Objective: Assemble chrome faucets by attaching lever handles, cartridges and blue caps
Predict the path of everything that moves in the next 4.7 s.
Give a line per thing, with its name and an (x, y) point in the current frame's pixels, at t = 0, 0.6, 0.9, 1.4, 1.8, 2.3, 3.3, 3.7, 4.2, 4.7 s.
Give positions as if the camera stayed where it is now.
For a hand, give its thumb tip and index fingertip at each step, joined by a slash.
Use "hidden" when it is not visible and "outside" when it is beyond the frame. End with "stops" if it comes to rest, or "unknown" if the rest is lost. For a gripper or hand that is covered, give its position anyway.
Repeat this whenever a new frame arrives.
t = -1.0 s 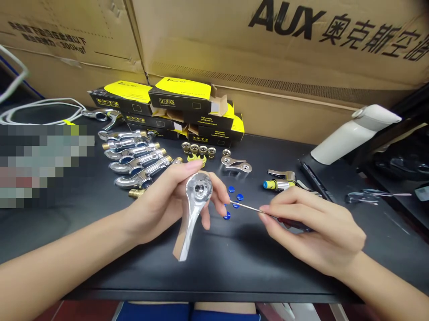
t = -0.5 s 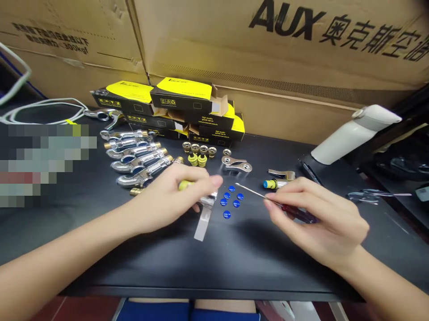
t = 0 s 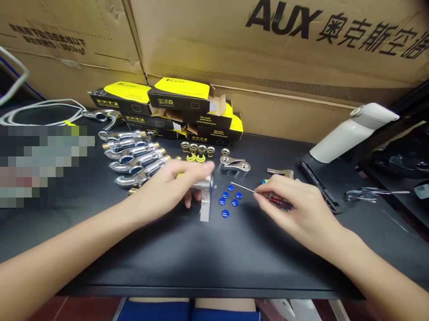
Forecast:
chrome lever handle: (206, 189) (236, 216) (247, 203) (246, 169) (236, 174) (224, 177) (229, 173) stops
yellow faucet cartridge: (181, 177) (216, 212) (225, 202) (194, 160) (189, 165) (184, 165) stops
red-handled screwdriver: (264, 196) (266, 212) stops
small screw: (214, 186) (208, 198) (204, 203) (199, 212) (199, 212) (199, 212) hidden hidden hidden hidden
left hand: (216, 168)/(203, 195) (240, 215)/(243, 213) (227, 189)/(244, 195) (200, 166)/(197, 160) (195, 170)/(194, 167) (189, 170)/(188, 164) (200, 219)/(200, 221) (202, 197)/(202, 202) (203, 194)/(197, 199) (205, 199)/(203, 205)
right hand: (260, 197)/(259, 200) (246, 229)/(239, 197) (253, 213)/(249, 189) (257, 182)/(256, 160) (252, 186)/(246, 183) (239, 184)/(230, 179) (271, 168)/(266, 168) (281, 163)/(274, 164) (285, 163)/(281, 163) (283, 173)/(278, 173)

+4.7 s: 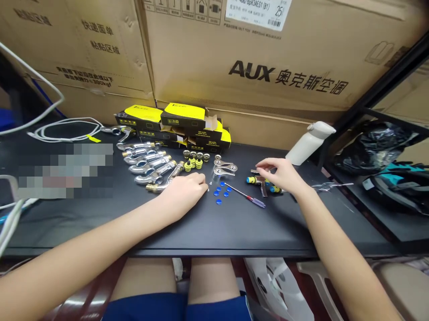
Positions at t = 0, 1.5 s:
chrome handle with blue-tipped cartridge: (255, 180) (218, 190)
left hand: (203, 189)/(202, 194) (225, 191)/(226, 184)
right hand: (258, 169)/(256, 170) (231, 200)/(229, 183)

